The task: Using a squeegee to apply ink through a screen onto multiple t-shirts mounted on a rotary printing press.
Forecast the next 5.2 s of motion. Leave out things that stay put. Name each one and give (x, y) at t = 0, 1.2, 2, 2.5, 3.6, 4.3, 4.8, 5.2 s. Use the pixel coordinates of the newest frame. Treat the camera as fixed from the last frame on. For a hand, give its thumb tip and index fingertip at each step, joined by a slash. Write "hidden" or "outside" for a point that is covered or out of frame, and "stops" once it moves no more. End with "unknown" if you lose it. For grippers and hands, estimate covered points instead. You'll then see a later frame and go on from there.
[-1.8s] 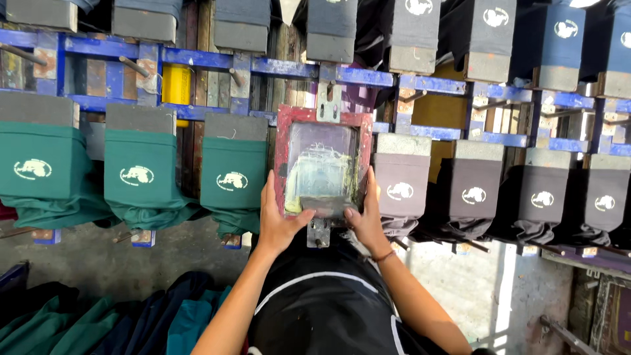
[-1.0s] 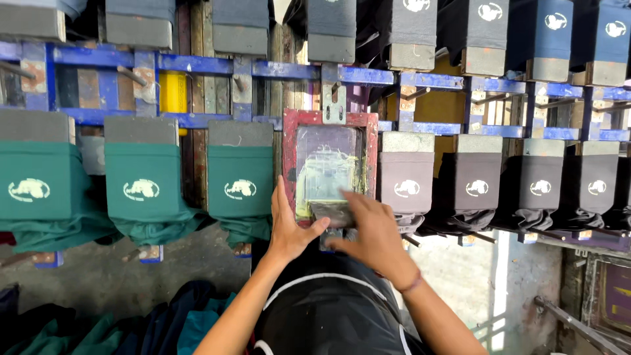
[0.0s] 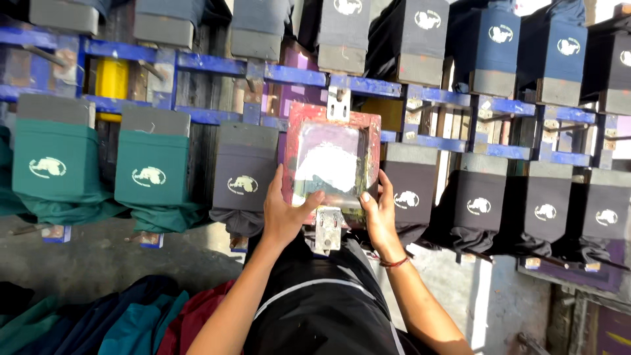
red-framed printing screen: (331, 166) (327, 174) (422, 185) (432, 181) (436, 187) (519, 191) stops
small dark squeegee: (333, 204) (329, 217) (430, 224) (430, 220) (436, 233) (513, 231) (486, 230) (486, 235)
left hand: (327, 205)/(281, 171) (323, 226)/(278, 177) (433, 212)/(372, 182) (432, 222)/(369, 184) (442, 240)/(384, 192) (543, 230)/(467, 194) (530, 237)/(455, 196) (529, 245)/(454, 194)
right hand: (366, 197)/(382, 175) (334, 242)/(343, 199) (457, 209)/(460, 186) (446, 236)/(468, 188) (470, 241)/(475, 197) (544, 228)/(542, 195) (500, 246)/(501, 219) (508, 239)/(494, 230)

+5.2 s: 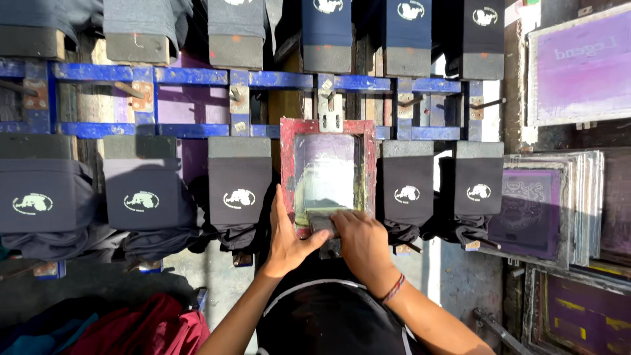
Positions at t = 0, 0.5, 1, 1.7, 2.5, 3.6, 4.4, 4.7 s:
red-framed printing screen: (328, 176) (337, 176) (423, 179) (428, 175) (424, 173) (512, 171) (511, 172) (502, 173)
small dark squeegee: (329, 222) (341, 223) (429, 208) (430, 216) (414, 219) (517, 205) (493, 212) (492, 208)
left hand: (327, 232)/(273, 182) (339, 232)/(280, 185) (442, 206)/(374, 181) (436, 220)/(374, 184) (434, 225)/(368, 182) (547, 201)/(464, 180) (520, 211)/(451, 181) (510, 222)/(449, 184)
right hand: (345, 224)/(333, 216) (369, 226)/(389, 172) (457, 194)/(459, 173) (456, 212)/(465, 170) (434, 220)/(421, 216) (541, 196)/(534, 168) (507, 219)/(505, 197) (514, 209)/(499, 206)

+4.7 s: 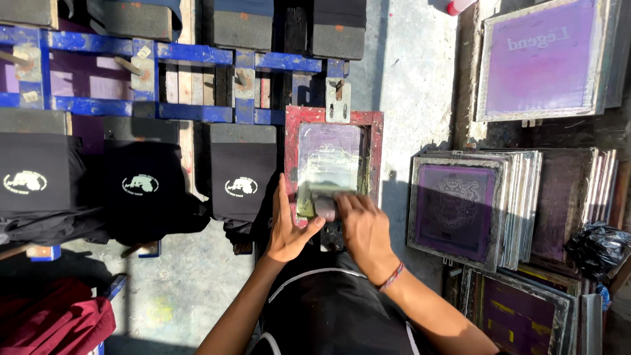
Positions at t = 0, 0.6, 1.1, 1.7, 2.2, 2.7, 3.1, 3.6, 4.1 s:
red-framed printing screen: (332, 166) (330, 170) (350, 168) (489, 122) (463, 9) outside outside outside outside
small dark squeegee: (333, 205) (331, 217) (358, 223) (506, 170) (489, 53) outside outside outside outside
left hand: (325, 222)/(281, 176) (329, 231)/(281, 175) (351, 234)/(288, 174) (504, 172)/(430, 140) (489, 50)/(411, 44) outside outside outside outside
right hand: (347, 208)/(338, 204) (347, 226)/(334, 213) (394, 229)/(405, 171) (541, 155)/(532, 115) (521, 30)/outside outside outside outside outside

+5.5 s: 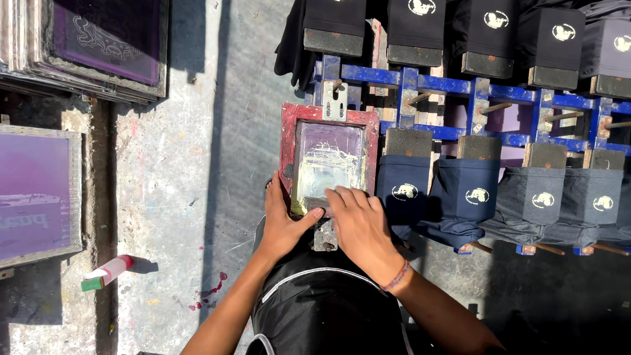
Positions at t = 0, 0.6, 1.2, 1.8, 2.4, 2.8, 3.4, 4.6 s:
small dark squeegee: (328, 206) (345, 181) (344, 176) (310, 210) (310, 202) (324, 208) (324, 214) (331, 214)
left hand: (325, 211)/(275, 169) (296, 195)/(273, 168) (294, 188)/(274, 166) (263, 206)/(258, 189) (264, 213)/(265, 197) (268, 206)/(269, 189) (287, 198)/(276, 181) (323, 224)/(275, 168)
right hand: (334, 221)/(333, 193) (345, 199)/(356, 192) (339, 193)/(357, 177) (318, 205)/(314, 207) (318, 197)/(312, 204) (326, 198)/(322, 204) (342, 223)/(321, 205) (345, 228)/(380, 174)

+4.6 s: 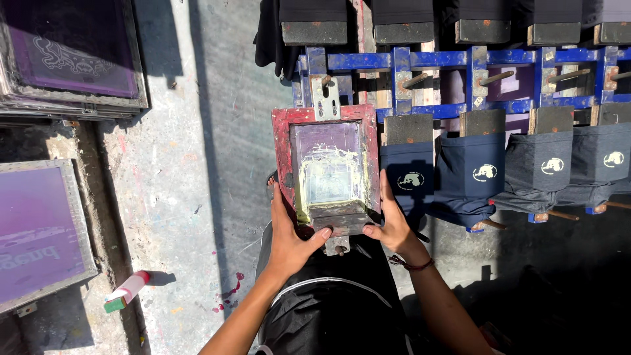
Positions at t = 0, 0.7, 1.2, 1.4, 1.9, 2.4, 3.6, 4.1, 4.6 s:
red-framed printing screen: (327, 170) (424, 173) (425, 167) (425, 162) (421, 160) (422, 162) (513, 154) (512, 155) (506, 154)
small dark squeegee: (338, 217) (435, 210) (433, 209) (431, 203) (419, 187) (433, 204) (519, 192) (501, 192) (514, 195)
left hand: (332, 231)/(273, 177) (445, 208)/(369, 180) (434, 215)/(371, 177) (426, 212)/(365, 175) (423, 219)/(365, 178) (426, 215)/(367, 172) (510, 198)/(452, 165) (521, 205)/(454, 164) (512, 204)/(451, 165)
right hand: (355, 231)/(383, 166) (462, 201)/(463, 166) (463, 209)/(464, 156) (458, 214)/(469, 156) (431, 195)/(418, 186) (453, 215)/(466, 156) (538, 204)/(549, 148) (516, 192)/(499, 184) (545, 197)/(539, 150)

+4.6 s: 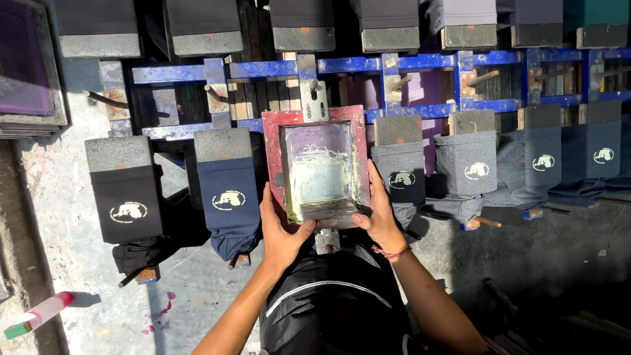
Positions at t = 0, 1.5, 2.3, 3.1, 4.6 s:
red-framed printing screen: (318, 168) (414, 160) (424, 162) (508, 153) (500, 152)
small dark squeegee: (328, 213) (404, 170) (435, 206) (517, 192) (492, 162)
left hand: (317, 223)/(266, 180) (416, 210)/(359, 174) (433, 217)/(369, 176) (515, 194)/(451, 166) (502, 195)/(446, 164)
right hand: (348, 215)/(371, 161) (417, 181)/(407, 174) (470, 208)/(472, 156) (548, 182)/(544, 143) (514, 174)/(500, 163)

